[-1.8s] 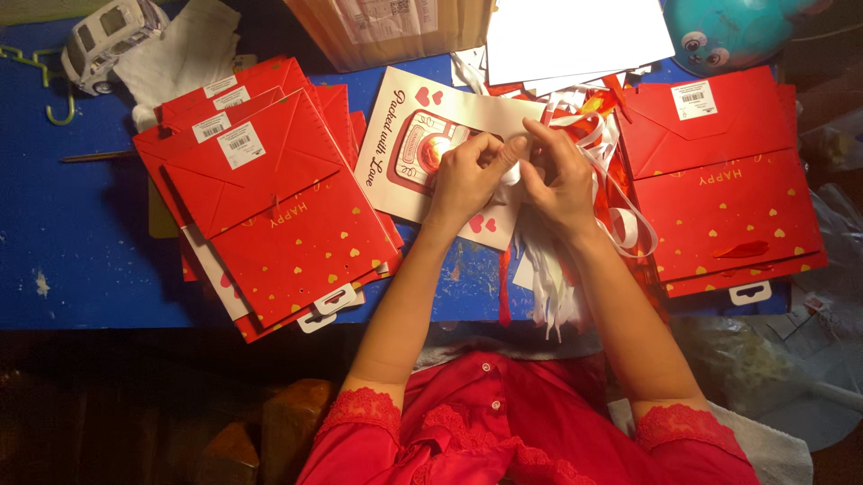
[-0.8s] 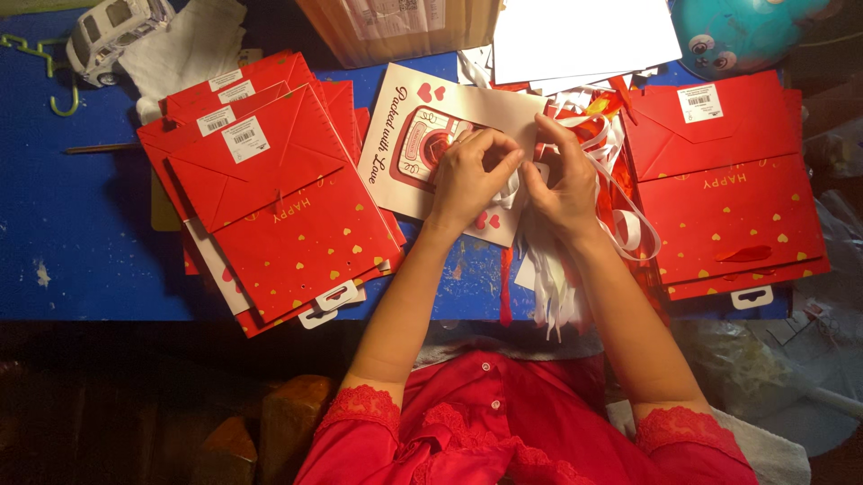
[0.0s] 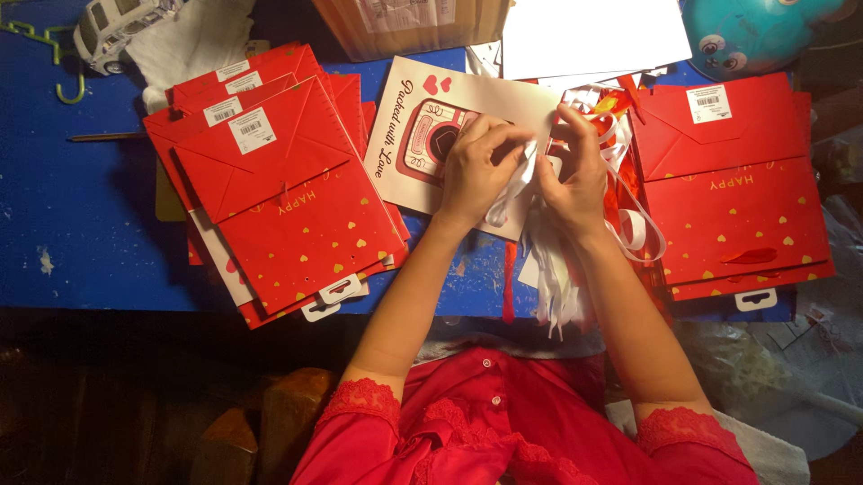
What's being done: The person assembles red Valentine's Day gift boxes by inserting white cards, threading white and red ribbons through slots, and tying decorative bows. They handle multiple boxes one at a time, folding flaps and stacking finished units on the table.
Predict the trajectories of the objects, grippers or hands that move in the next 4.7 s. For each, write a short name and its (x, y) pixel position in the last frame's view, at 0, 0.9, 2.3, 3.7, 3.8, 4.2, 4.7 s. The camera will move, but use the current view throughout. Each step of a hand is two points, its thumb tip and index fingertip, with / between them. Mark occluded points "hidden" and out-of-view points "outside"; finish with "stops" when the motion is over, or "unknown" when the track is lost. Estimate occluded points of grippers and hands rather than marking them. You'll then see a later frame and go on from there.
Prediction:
white ribbon handle: (511, 186) (471, 175) (475, 192) (497, 228) (489, 252) (479, 257) (489, 240)
left hand: (522, 152)/(525, 135) (514, 131)/(512, 136) (439, 136)/(450, 100) (474, 200)/(511, 189) (482, 157)/(528, 183) (517, 198)/(505, 180) (505, 185)/(495, 182)
right hand: (539, 157)/(563, 108) (562, 148)/(535, 145) (533, 152)/(537, 133) (518, 193)/(516, 174) (524, 192)/(517, 174) (523, 181)/(529, 177) (514, 188)/(520, 176)

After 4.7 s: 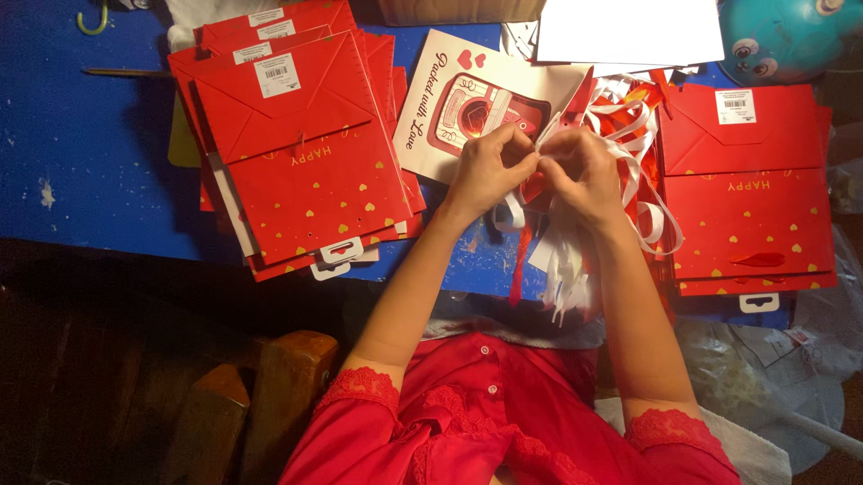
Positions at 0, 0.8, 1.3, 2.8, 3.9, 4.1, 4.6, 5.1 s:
white ribbon handle: (512, 210) (518, 202) (553, 162) (559, 171) (555, 180) (561, 168) stops
right hand: (545, 161)/(552, 148) (543, 166)/(553, 156) (579, 146)/(590, 140) (542, 167)/(556, 153) (546, 178)/(557, 156) (543, 168)/(557, 158) (553, 173)/(558, 154) (553, 173)/(553, 154)

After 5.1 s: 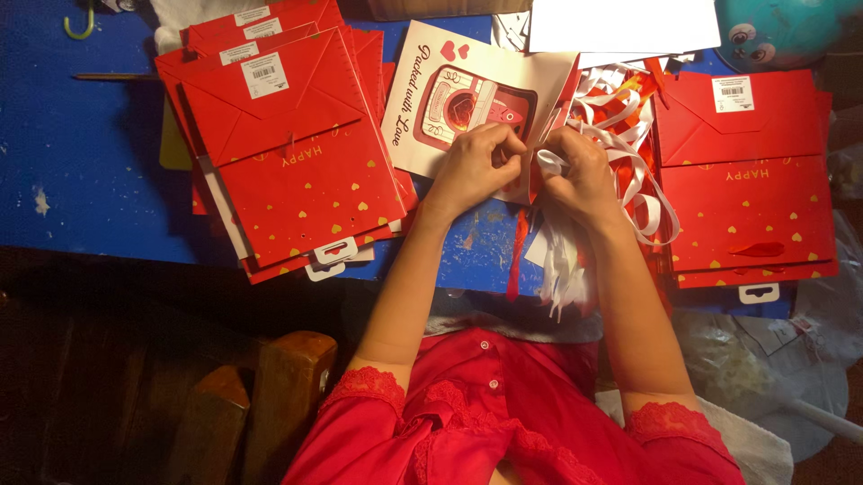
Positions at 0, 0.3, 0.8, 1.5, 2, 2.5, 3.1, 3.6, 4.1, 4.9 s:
white 'Packed with Love' gift bag: (477, 110) (478, 111) (478, 113) (463, 122) (451, 132) (467, 131) (470, 129) (445, 131) (424, 192) (513, 231)
white ribbon handle: (550, 162) (547, 163) (544, 166) (531, 177) (532, 183) (539, 182) (598, 171) hidden hidden hidden
left hand: (518, 159)/(517, 151) (515, 165)/(515, 156) (511, 168)/(514, 163) (504, 169)/(508, 159) (493, 184)/(501, 169) (526, 176)/(522, 149) (526, 159)/(520, 133) (422, 203)/(406, 168) (362, 229)/(259, 181) (461, 181)/(462, 177)
right hand: (546, 167)/(546, 148) (547, 168)/(547, 152) (539, 170)/(549, 161) (538, 180)/(536, 161) (524, 186)/(520, 164) (531, 193)/(534, 172) (608, 185)/(625, 169) (501, 203)/(539, 129) (525, 177)/(519, 158) (457, 284)/(494, 272)

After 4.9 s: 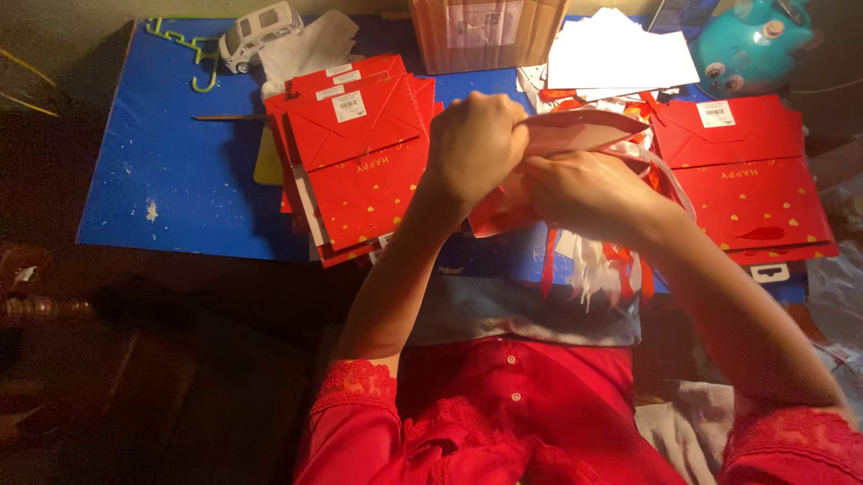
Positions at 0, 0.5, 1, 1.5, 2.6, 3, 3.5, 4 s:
white 'Packed with Love' gift bag: (556, 159) (540, 145) (557, 162) (541, 139) (551, 143) (564, 185) (542, 201) (483, 149)
left hand: (518, 125)/(517, 126) (475, 58)/(488, 52) (496, 76)/(502, 76) (488, 69)/(489, 58) (436, 95)/(446, 71) (461, 130)/(494, 147) (497, 169)/(479, 120) (407, 134)/(399, 100)
right hand: (515, 202)/(541, 197) (517, 209)/(525, 205) (488, 149)/(485, 146) (604, 132)/(579, 115) (687, 117)/(656, 118) (665, 121)/(614, 143) (598, 165)/(621, 130) (578, 94)/(549, 84)

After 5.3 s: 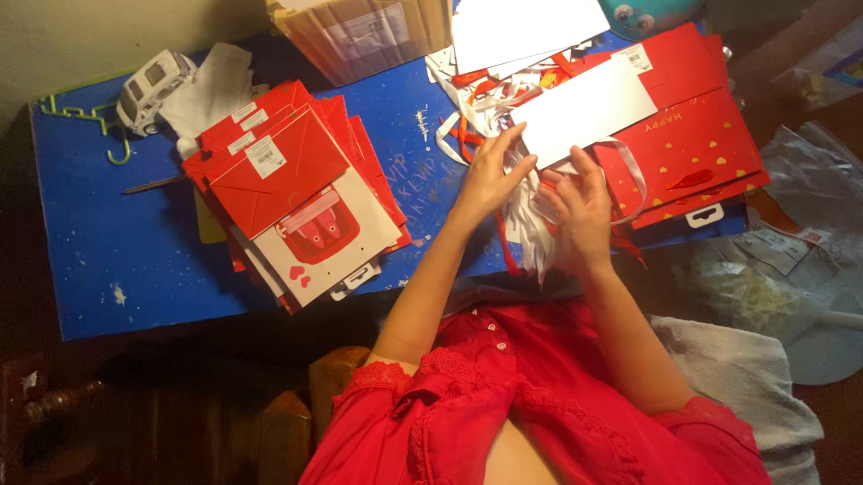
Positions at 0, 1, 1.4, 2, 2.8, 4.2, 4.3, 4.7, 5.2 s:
white rectangular card insert: (584, 110) (532, 37) (562, 23) (562, 23) (562, 23) hidden hidden hidden hidden
red gift bag with gold hearts: (663, 124) (663, 124) (663, 124) (663, 124) (726, 117) (501, 188) (494, 186) (489, 192) (488, 192)
red ribbon handle: (692, 179) (692, 179) (692, 179) (692, 179) hidden (548, 200) (544, 203) (536, 220) (538, 222)
pile of white and red ribbons: (533, 168) (533, 168) (533, 162) (549, 160) (531, 139) stops
left hand: (537, 159)/(524, 121) (531, 122)/(518, 80) (626, 164)/(618, 110) (619, 138)/(624, 98) (711, 153)/(732, 135) (494, 216)/(498, 203) (503, 209)/(506, 201) (530, 206)/(523, 206) (527, 210)/(521, 213)
right hand: (559, 186)/(573, 154) (527, 75)/(518, 55) (633, 167)/(656, 135) (731, 199)/(757, 180) (764, 190)/(799, 153) (534, 210)/(545, 176) (534, 212)/(540, 178) (543, 220)/(555, 185) (539, 212)/(538, 201)

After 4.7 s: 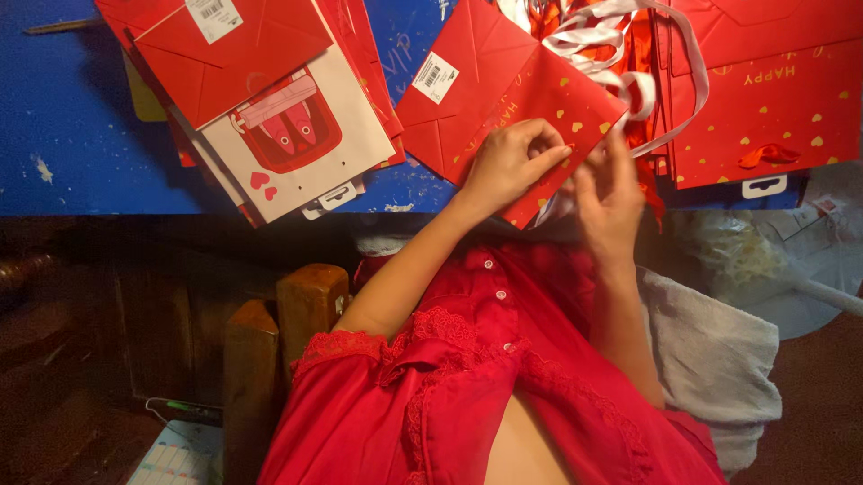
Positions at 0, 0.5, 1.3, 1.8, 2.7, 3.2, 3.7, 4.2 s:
left hand: (567, 149)/(557, 147) (562, 154)/(551, 155) (554, 159)/(547, 160) (571, 162)/(561, 165) (575, 158)/(558, 160) (560, 176)/(541, 182) (562, 133)/(550, 162) (565, 165)/(550, 170)
right hand: (578, 171)/(607, 126) (575, 159)/(577, 143) (580, 149)/(581, 148) (577, 159)/(579, 151) (574, 166)/(578, 155) (576, 163)/(577, 151) (576, 165)/(578, 154) (574, 164)/(578, 158)

